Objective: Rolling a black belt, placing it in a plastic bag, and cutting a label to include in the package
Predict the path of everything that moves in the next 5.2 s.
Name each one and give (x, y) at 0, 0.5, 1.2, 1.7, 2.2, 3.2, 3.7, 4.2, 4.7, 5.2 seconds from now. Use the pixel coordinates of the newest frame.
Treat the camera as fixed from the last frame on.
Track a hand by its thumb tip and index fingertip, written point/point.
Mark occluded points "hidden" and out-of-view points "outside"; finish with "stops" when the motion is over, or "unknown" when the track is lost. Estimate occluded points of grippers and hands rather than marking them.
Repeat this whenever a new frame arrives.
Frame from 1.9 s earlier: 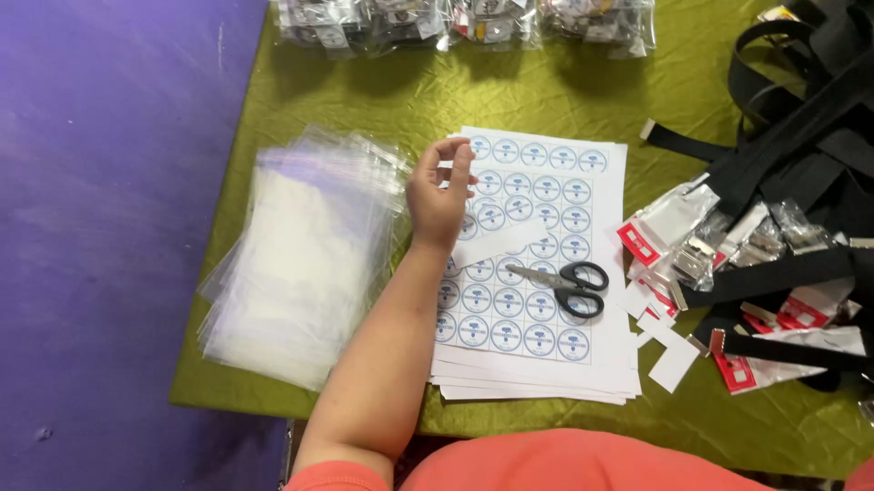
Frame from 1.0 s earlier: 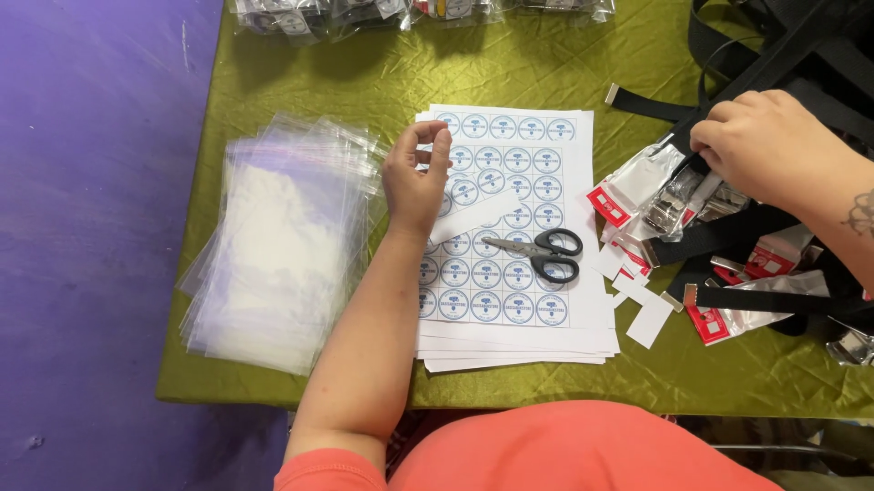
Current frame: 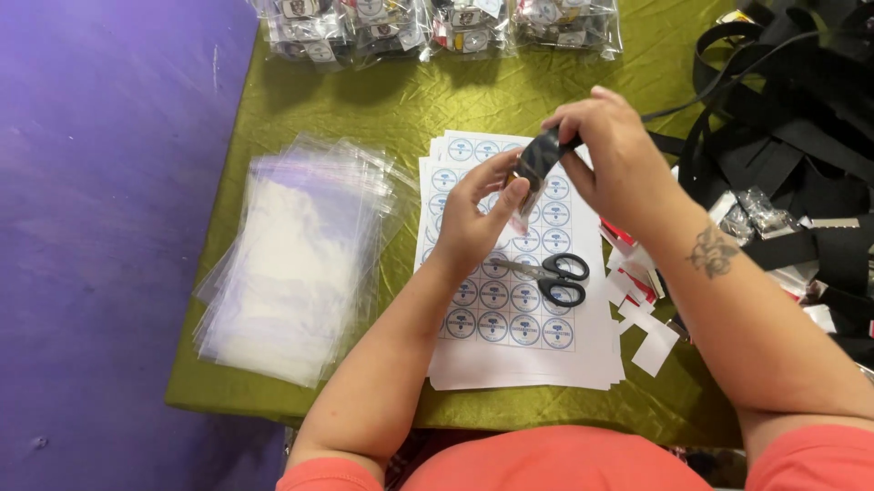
black belt with packaged buckle: (546, 153) (563, 137) (531, 188) (544, 160) (571, 176) (591, 155) (574, 202) (538, 146) (530, 93) (585, 37)
left hand: (523, 184)/(521, 152) (498, 181)/(499, 173) (523, 189)/(524, 186) (472, 193)/(479, 199) (547, 215)/(547, 172) (526, 231)/(515, 239) (551, 221)/(555, 213) (466, 207)/(481, 195) (346, 172)/(363, 170) (435, 173)/(455, 173)
right hand: (562, 149)/(564, 137) (624, 119)/(604, 96) (539, 177)/(518, 157) (600, 138)/(578, 115) (579, 145)/(546, 117) (618, 106)/(614, 95) (560, 146)/(581, 159) (618, 121)/(604, 102) (720, 74)/(713, 55) (769, 35)/(705, 60)

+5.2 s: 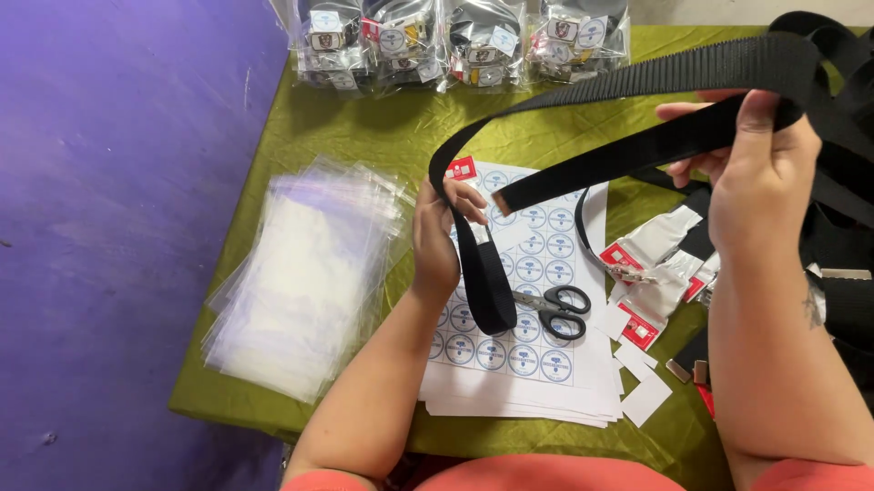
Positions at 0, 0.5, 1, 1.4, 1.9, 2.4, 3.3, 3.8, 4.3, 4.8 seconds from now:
black belt with packaged buckle: (574, 93) (563, 78) (503, 93) (546, 87) (547, 122) (540, 141) (558, 215) (573, 222) (572, 223) (548, 236)
left hand: (441, 202)/(460, 202) (466, 194)/(441, 158) (431, 203)/(407, 150) (445, 198)/(425, 156) (460, 203)/(436, 159) (471, 209)/(446, 160) (532, 258)/(540, 200) (570, 266)/(551, 269) (571, 273)/(551, 264) (536, 251)/(533, 258)
right hand: (760, 91)/(703, 108) (677, 104)/(652, 119) (625, 173)/(602, 143) (672, 123)/(689, 102) (559, 228)/(545, 203) (577, 181)/(577, 173) (585, 188)/(577, 154) (583, 201)/(570, 178) (586, 201)/(576, 179) (584, 184)/(576, 170)

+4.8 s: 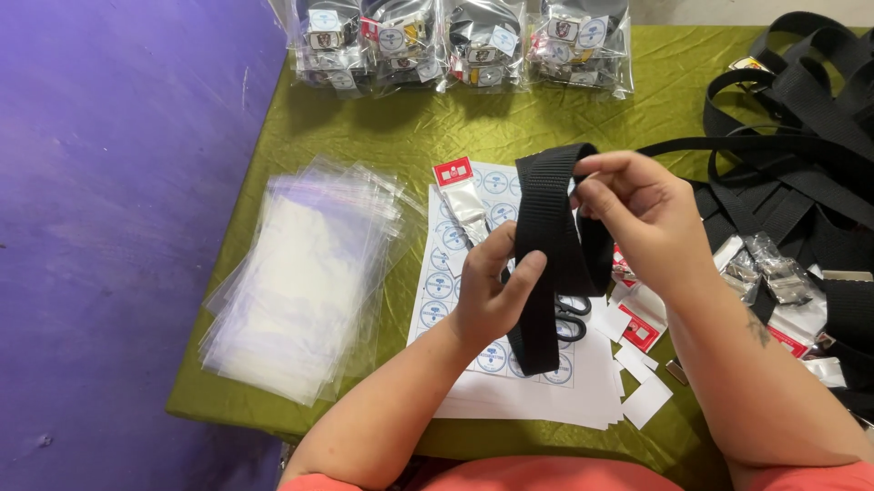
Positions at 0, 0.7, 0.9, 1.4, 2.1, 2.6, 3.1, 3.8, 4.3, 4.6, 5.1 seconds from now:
black belt with packaged buckle: (549, 239) (545, 256) (594, 208) (521, 203) (463, 187) (492, 191) (504, 182) (506, 173) (503, 170) (522, 165) (506, 181)
left hand: (537, 254)/(533, 261) (528, 247)/(547, 237) (575, 294)/(580, 266) (523, 239)/(529, 226) (459, 201)/(465, 190) (482, 197)/(495, 151) (449, 251)/(443, 220) (495, 206)/(501, 208) (517, 218)/(493, 191) (507, 233)/(511, 212) (481, 245)/(491, 183)
right hand: (585, 186)/(577, 172) (552, 209)/(540, 188) (556, 177)/(565, 166) (527, 222)/(521, 201) (559, 253)/(548, 254) (489, 261)/(487, 244) (502, 239)/(501, 239) (510, 230)/(514, 228) (529, 216)/(526, 204) (560, 193)/(561, 180) (551, 211)/(528, 179)

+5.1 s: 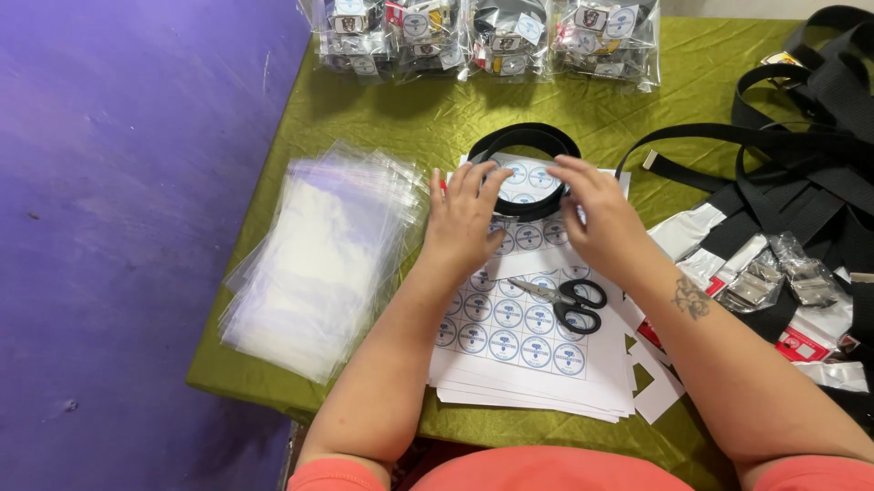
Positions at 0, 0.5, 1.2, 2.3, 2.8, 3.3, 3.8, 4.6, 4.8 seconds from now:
black belt with packaged buckle: (524, 172) (530, 171) (534, 187) (527, 180) (534, 186) (539, 181) (547, 180) (544, 184) (558, 164)
left hand: (496, 236)/(509, 173) (495, 223)/(500, 210) (458, 207)/(460, 200) (474, 206)/(476, 204) (484, 209)/(504, 171) (491, 186)/(500, 184) (492, 200)/(500, 197) (495, 209)/(496, 187) (492, 191)/(499, 161)
right hand: (569, 203)/(547, 170) (530, 218)/(527, 210) (560, 197)/(576, 202) (565, 199)/(551, 202) (531, 215)/(528, 209) (535, 217)/(534, 209) (550, 200)/(562, 210) (551, 224)/(551, 214) (567, 196)/(564, 192)

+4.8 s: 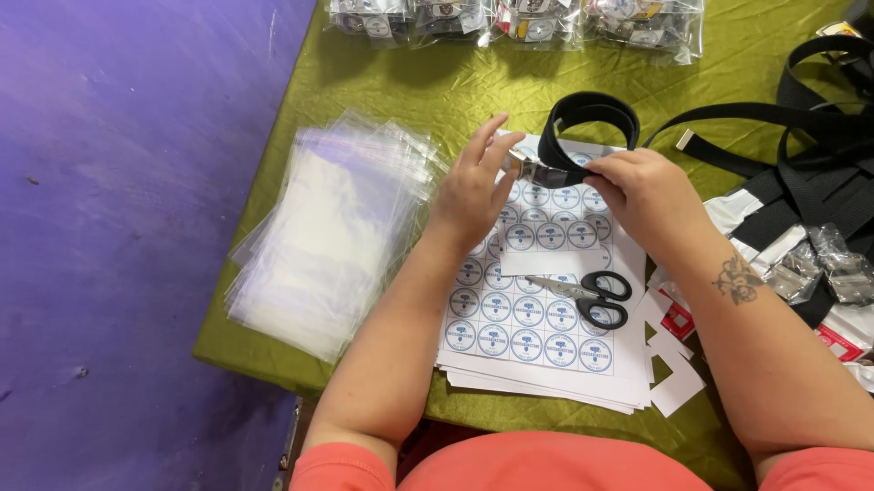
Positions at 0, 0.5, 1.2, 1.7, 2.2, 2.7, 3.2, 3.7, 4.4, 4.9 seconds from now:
black belt with packaged buckle: (584, 140) (567, 165) (564, 167) (568, 178) (556, 177) (560, 173) (574, 171) stops
clear plastic bag: (339, 236) (339, 236) (339, 236) (339, 236) (339, 236) (339, 236) (339, 236) (338, 240) (349, 233) (442, 203)
left hand: (513, 168)/(522, 136) (514, 171)/(513, 152) (494, 182)/(488, 141) (476, 171)/(483, 140) (492, 186)/(504, 131) (504, 183)/(532, 164) (519, 181)/(530, 166) (431, 159)/(380, 131) (397, 156)/(369, 133) (492, 154)/(493, 110)
right hand: (592, 176)/(589, 171) (575, 200)/(577, 182) (561, 200)/(557, 198) (580, 206)/(577, 208) (574, 224)/(588, 211) (611, 193)/(606, 188) (562, 202)/(564, 186) (565, 203)/(567, 187) (560, 209)/(563, 184) (568, 205)/(580, 193)

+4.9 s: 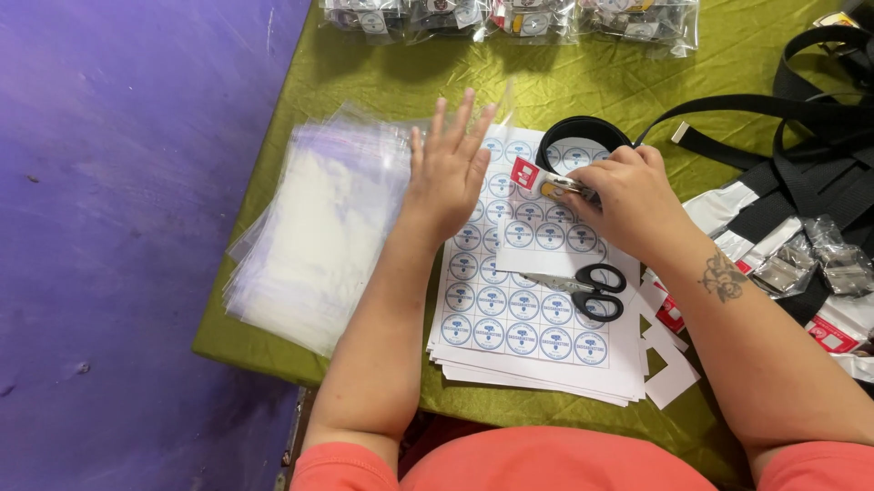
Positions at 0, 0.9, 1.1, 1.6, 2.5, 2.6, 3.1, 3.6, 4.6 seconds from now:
black belt with packaged buckle: (576, 162) (574, 153) (575, 148) (551, 143) (545, 151) (566, 133) (612, 107) (612, 107) (602, 113)
clear plastic bag: (437, 198) (466, 187) (459, 179) (456, 171) (456, 171) (456, 171) (459, 173) (466, 173) (442, 125)
left hand: (487, 149)/(488, 105) (541, 235)/(523, 197) (520, 209)/(512, 182) (523, 145)/(533, 145) (518, 142)/(526, 154) (522, 145)/(528, 156) (518, 208)/(514, 203) (514, 189)/(528, 189) (476, 177)/(488, 147)
right hand: (564, 200)/(577, 188) (566, 188)/(578, 176) (574, 180)/(589, 171) (557, 183)/(567, 177) (550, 184)/(548, 153) (565, 162)/(566, 133) (608, 132)/(616, 111) (606, 132)/(615, 110) (598, 144)/(602, 116)

